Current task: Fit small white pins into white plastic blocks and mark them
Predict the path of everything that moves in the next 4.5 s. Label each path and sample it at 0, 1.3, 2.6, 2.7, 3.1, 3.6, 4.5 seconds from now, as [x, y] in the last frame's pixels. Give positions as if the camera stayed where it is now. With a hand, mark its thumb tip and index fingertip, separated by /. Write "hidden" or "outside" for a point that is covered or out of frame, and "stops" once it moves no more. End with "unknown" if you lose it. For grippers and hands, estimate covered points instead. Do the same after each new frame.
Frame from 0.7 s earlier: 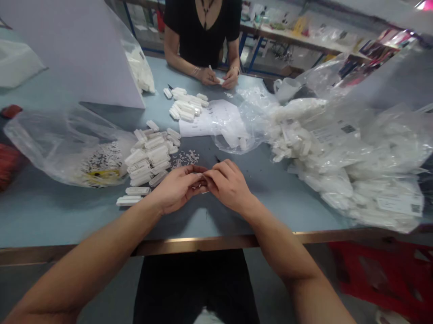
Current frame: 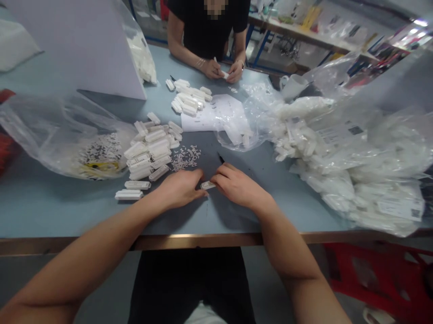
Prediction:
left hand: [206, 192]/[200, 184] [192, 150]/[202, 158] [198, 155]/[207, 162] [198, 155]/[207, 163] [208, 169]/[209, 170] [206, 190]/[202, 182] [210, 175]/[207, 180]
right hand: [216, 183]/[214, 185] [212, 176]/[204, 172] [208, 179]/[202, 179] [207, 179]/[201, 180] [218, 171]/[215, 172] [219, 180]/[217, 185] [217, 176]/[211, 177]

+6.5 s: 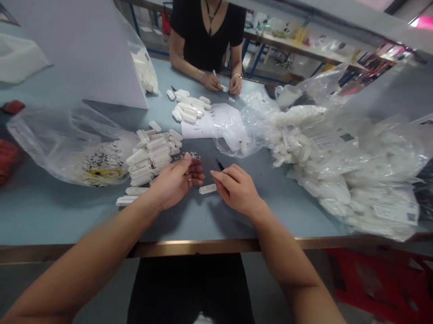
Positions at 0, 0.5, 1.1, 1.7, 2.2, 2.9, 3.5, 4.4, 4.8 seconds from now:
left hand: [191, 153]/[201, 164] [190, 155]/[209, 167] [204, 178]/[204, 175] [204, 179]/[204, 178] [201, 166]/[203, 167] [200, 167]/[212, 160] [212, 178]/[210, 183] [208, 188]/[205, 179] [205, 193]/[203, 188]
right hand: [219, 180]/[209, 175] [202, 188]/[198, 186] [218, 184]/[215, 186] [218, 187]/[215, 189] [220, 187]/[212, 185] [206, 184]/[203, 186] [215, 181]/[210, 179] [221, 183]/[219, 186] [218, 187]/[218, 190]

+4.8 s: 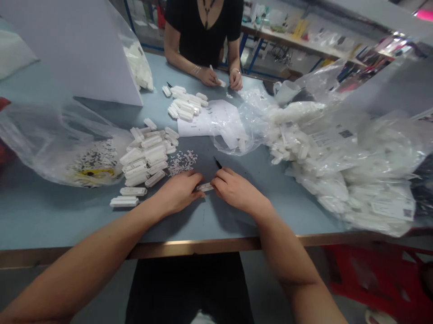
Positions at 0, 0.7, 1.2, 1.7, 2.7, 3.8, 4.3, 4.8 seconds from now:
left hand: [202, 192]/[200, 187] [204, 193]/[202, 185] [184, 173]/[187, 174] [182, 176]/[193, 170] [184, 162]/[189, 160] [234, 184]/[227, 185] [230, 175]/[223, 168] [247, 192]/[240, 191]
right hand: [216, 186]/[216, 189] [216, 187]/[212, 186] [217, 178]/[211, 175] [216, 178]/[210, 175] [220, 171]/[213, 167] [201, 165]/[201, 167] [205, 159]/[202, 160] [207, 155]/[202, 158]

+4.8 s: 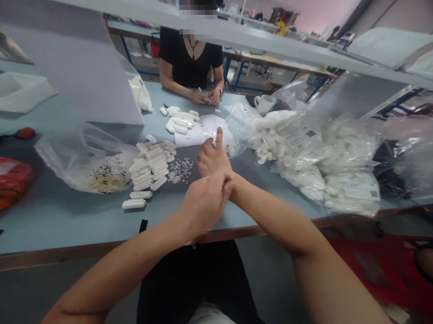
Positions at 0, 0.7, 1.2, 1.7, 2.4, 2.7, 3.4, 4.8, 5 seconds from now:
handful of small white pins: hidden [183, 166] [191, 173] [191, 174] [192, 173] [181, 170] hidden [188, 173] [191, 175]
left hand: [231, 181]/[228, 183] [184, 146]/[192, 151] [184, 155]/[200, 159] [187, 155]/[201, 161] [189, 157]/[202, 161] [184, 155]/[189, 160] [194, 162]/[195, 166] [191, 158]/[198, 165] [192, 160]/[200, 167]
right hand: [201, 160]/[198, 163] [209, 155]/[205, 153] [198, 176]/[198, 178] [196, 179]/[198, 180] [198, 179]/[198, 181] [214, 175]/[211, 177] [212, 183]/[211, 187] [209, 171]/[206, 171] [207, 166]/[202, 167]

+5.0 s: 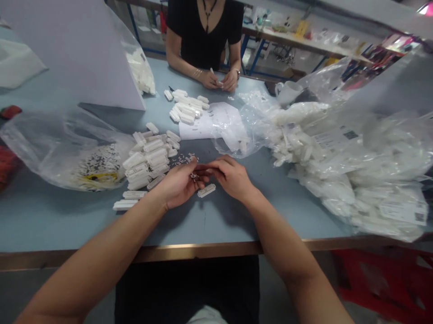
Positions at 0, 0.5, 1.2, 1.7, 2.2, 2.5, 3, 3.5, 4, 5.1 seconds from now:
white plastic block: [206, 190] [207, 189] [208, 180] stops
left hand: [197, 158]/[206, 168] [212, 200]/[204, 185] [206, 185]/[201, 179] [194, 173]/[197, 165] [199, 169]/[205, 165] [201, 169]/[207, 165] [212, 170]/[208, 175] [211, 173]/[206, 176] [210, 173]/[207, 176] [201, 165]/[201, 169]
right hand: [214, 167]/[207, 167] [226, 167]/[227, 168] [218, 163]/[215, 165] [225, 169]/[217, 165] [210, 177]/[204, 171] [208, 176]/[205, 177] [215, 173]/[211, 173] [215, 173]/[210, 171] [215, 173]/[209, 171] [219, 180]/[218, 183]

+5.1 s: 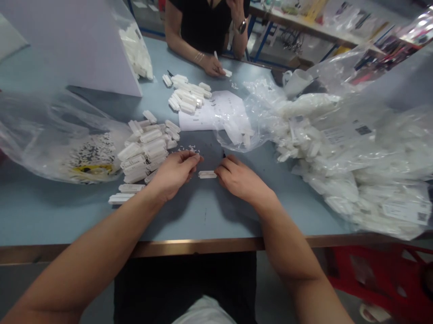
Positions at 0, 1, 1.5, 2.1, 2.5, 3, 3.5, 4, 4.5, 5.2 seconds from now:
handful of small white pins: hidden hidden [192, 164] [201, 169] [200, 171] [201, 171] hidden hidden hidden hidden
left hand: [202, 158]/[202, 162] [202, 156]/[202, 161] [192, 144]/[204, 152] [193, 147]/[212, 155] [192, 147]/[211, 156] [195, 148]/[210, 155] [215, 166]/[214, 169] [212, 166]/[209, 169] [215, 172]/[209, 180] [215, 173]/[209, 179]
right hand: [221, 174]/[219, 178] [221, 175]/[217, 178] [224, 167]/[217, 165] [204, 178]/[205, 181] [207, 174]/[208, 177] [206, 174]/[208, 176] [220, 164]/[216, 164] [217, 170]/[210, 167] [220, 172]/[213, 170] [220, 172]/[214, 172]

